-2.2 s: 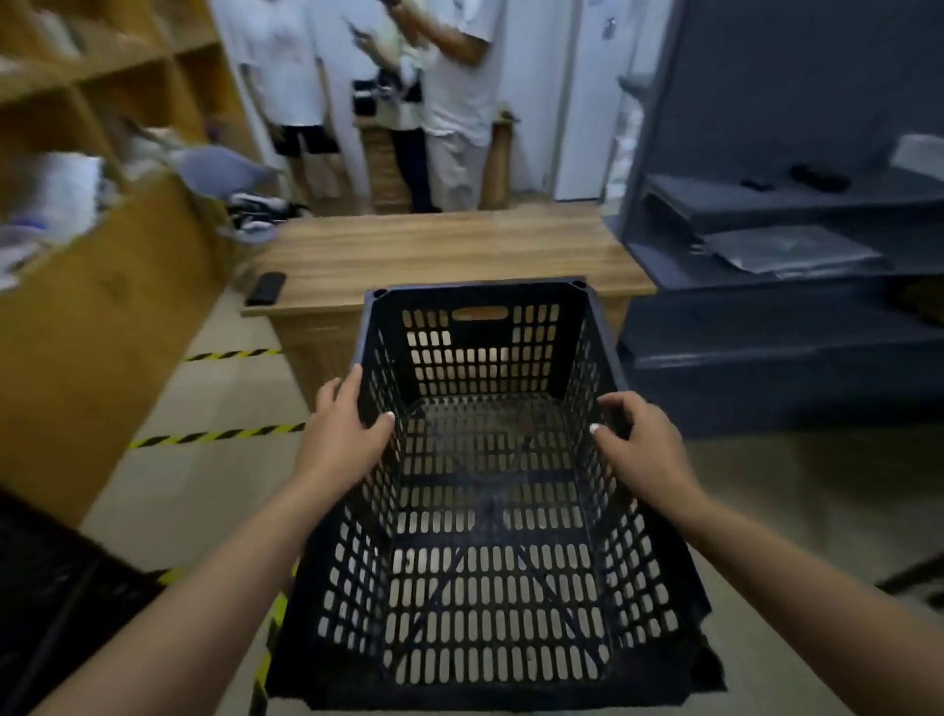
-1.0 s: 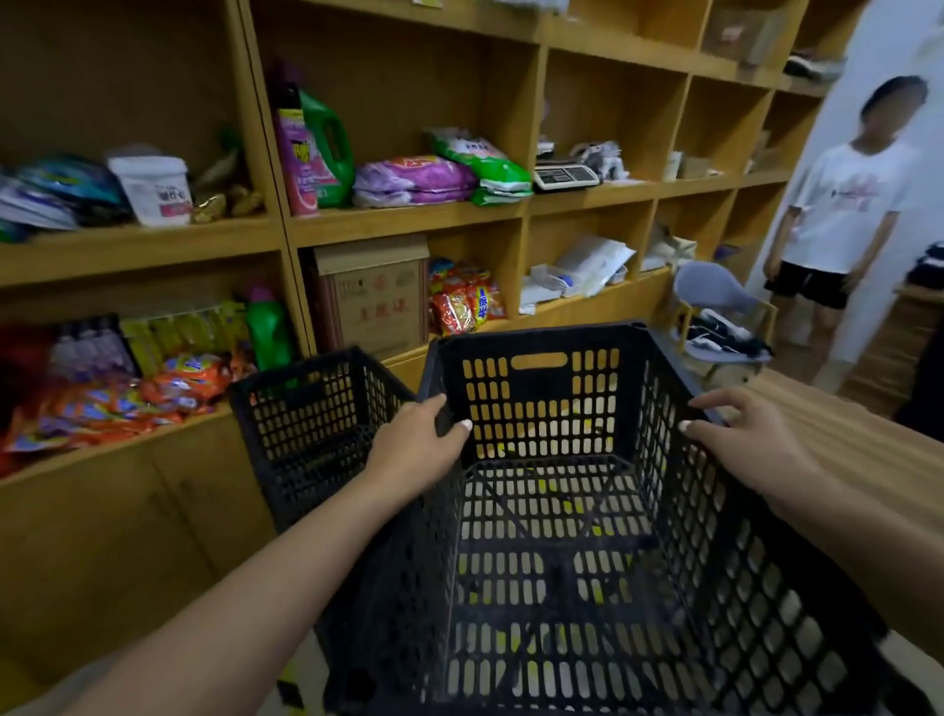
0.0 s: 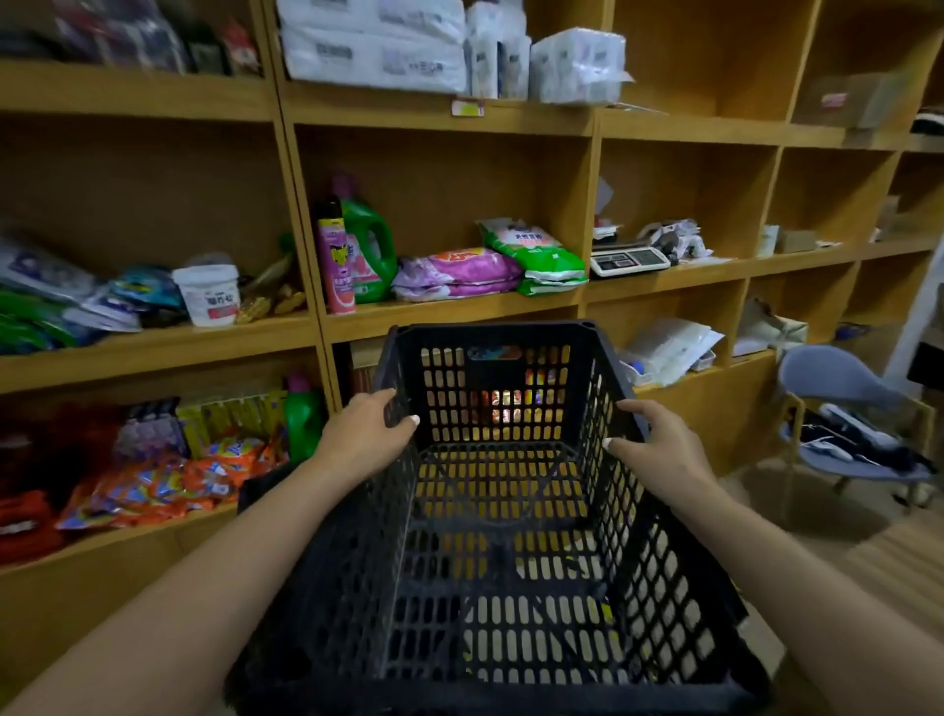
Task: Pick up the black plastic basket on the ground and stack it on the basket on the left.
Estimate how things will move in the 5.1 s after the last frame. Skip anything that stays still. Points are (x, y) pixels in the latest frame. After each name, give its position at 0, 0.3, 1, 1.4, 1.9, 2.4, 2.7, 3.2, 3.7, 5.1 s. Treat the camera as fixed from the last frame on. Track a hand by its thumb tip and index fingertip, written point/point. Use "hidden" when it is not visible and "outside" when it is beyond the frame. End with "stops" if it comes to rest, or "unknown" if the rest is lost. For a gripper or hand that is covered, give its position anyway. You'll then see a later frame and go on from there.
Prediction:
black plastic basket: (499, 524) (411, 513) (368, 525) (372, 542) (339, 501) (319, 476) stops
left hand: (421, 413)/(392, 385) (326, 421)/(303, 398) (290, 467)/(266, 428) (257, 506)/(253, 441) (212, 464)/(224, 411) (197, 462)/(204, 412) (201, 455)/(209, 411) (207, 453)/(198, 410) (198, 475)/(187, 421) (202, 473)/(184, 424)
right hand: (607, 436)/(620, 397) (500, 428)/(508, 394) (460, 477)/(471, 424) (484, 486)/(477, 423) (444, 436)/(436, 389) (412, 419)/(402, 380) (411, 411)/(399, 374) (408, 409)/(397, 372) (410, 420)/(405, 380) (414, 424)/(405, 382)

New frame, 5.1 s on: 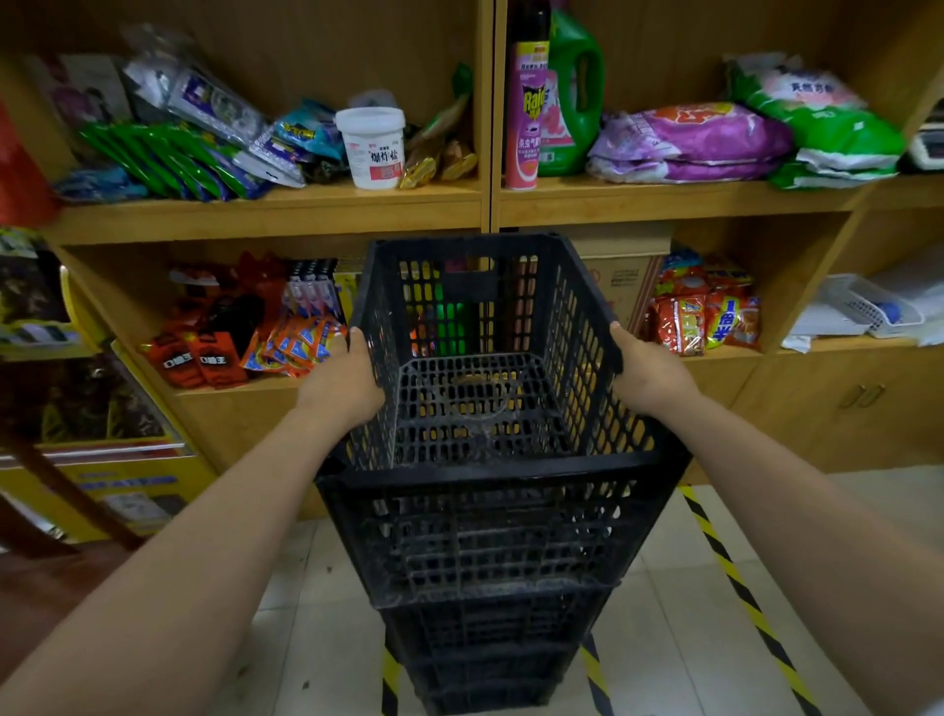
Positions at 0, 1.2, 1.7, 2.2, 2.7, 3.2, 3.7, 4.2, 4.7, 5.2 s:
black plastic basket: (490, 421) (495, 439) (504, 447) (495, 454) (419, 441) (393, 411) (370, 366) (378, 354) (377, 344) (386, 340)
left hand: (367, 388)/(350, 324) (405, 386)/(366, 327) (411, 397)/(372, 334) (411, 376)/(383, 338) (340, 356)/(360, 321) (349, 352)/(385, 313) (369, 313)/(411, 296) (369, 321)/(412, 307) (359, 320)/(408, 306) (376, 313)/(423, 308)
right hand: (622, 380)/(617, 316) (590, 392)/(631, 334) (606, 401)/(638, 335) (567, 388)/(603, 347) (311, 394)/(375, 361) (323, 426)/(374, 358) (330, 382)/(400, 376) (343, 374)/(411, 395) (339, 377)/(404, 398) (359, 362)/(384, 421)

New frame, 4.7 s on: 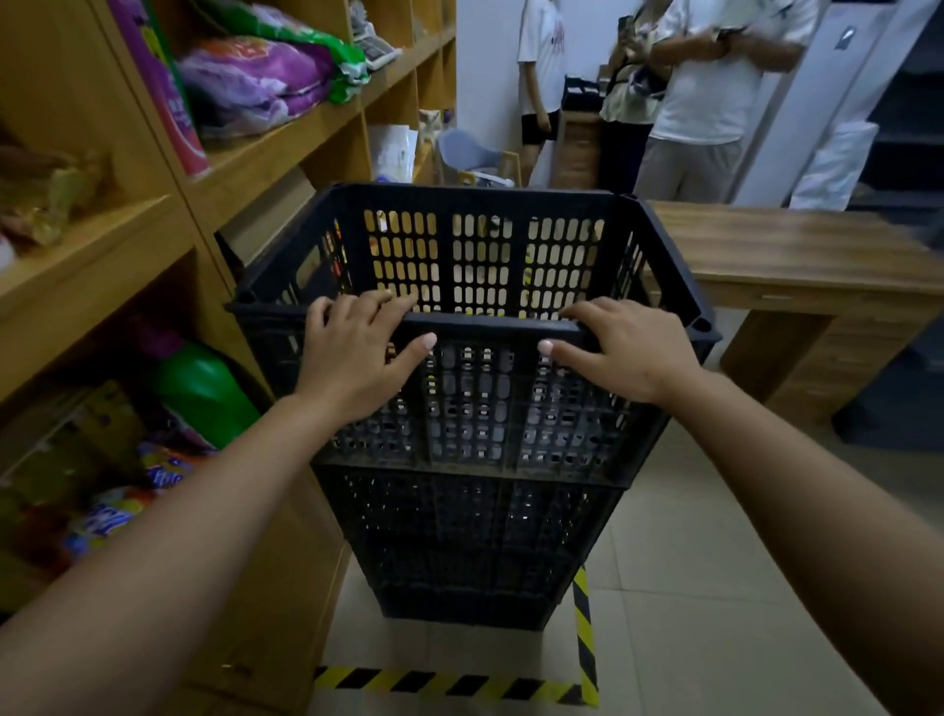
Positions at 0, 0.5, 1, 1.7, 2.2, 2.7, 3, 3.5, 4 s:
black plastic basket: (475, 325) (473, 315) (483, 321) (486, 312) (468, 312) (439, 314) (463, 327) stops
left hand: (425, 334)/(406, 296) (429, 311)/(411, 290) (423, 312)/(405, 307) (433, 279)/(418, 273) (451, 282)/(434, 304) (428, 286)/(383, 317) (461, 300)/(418, 336) (445, 302)/(403, 336) (444, 299)/(419, 323)
right hand: (543, 343)/(561, 312) (541, 312)/(583, 332) (547, 323)/(597, 341) (560, 291)/(560, 281) (565, 282)/(580, 300) (540, 291)/(564, 328) (579, 292)/(598, 318) (570, 307)/(597, 336) (573, 301)/(595, 331)

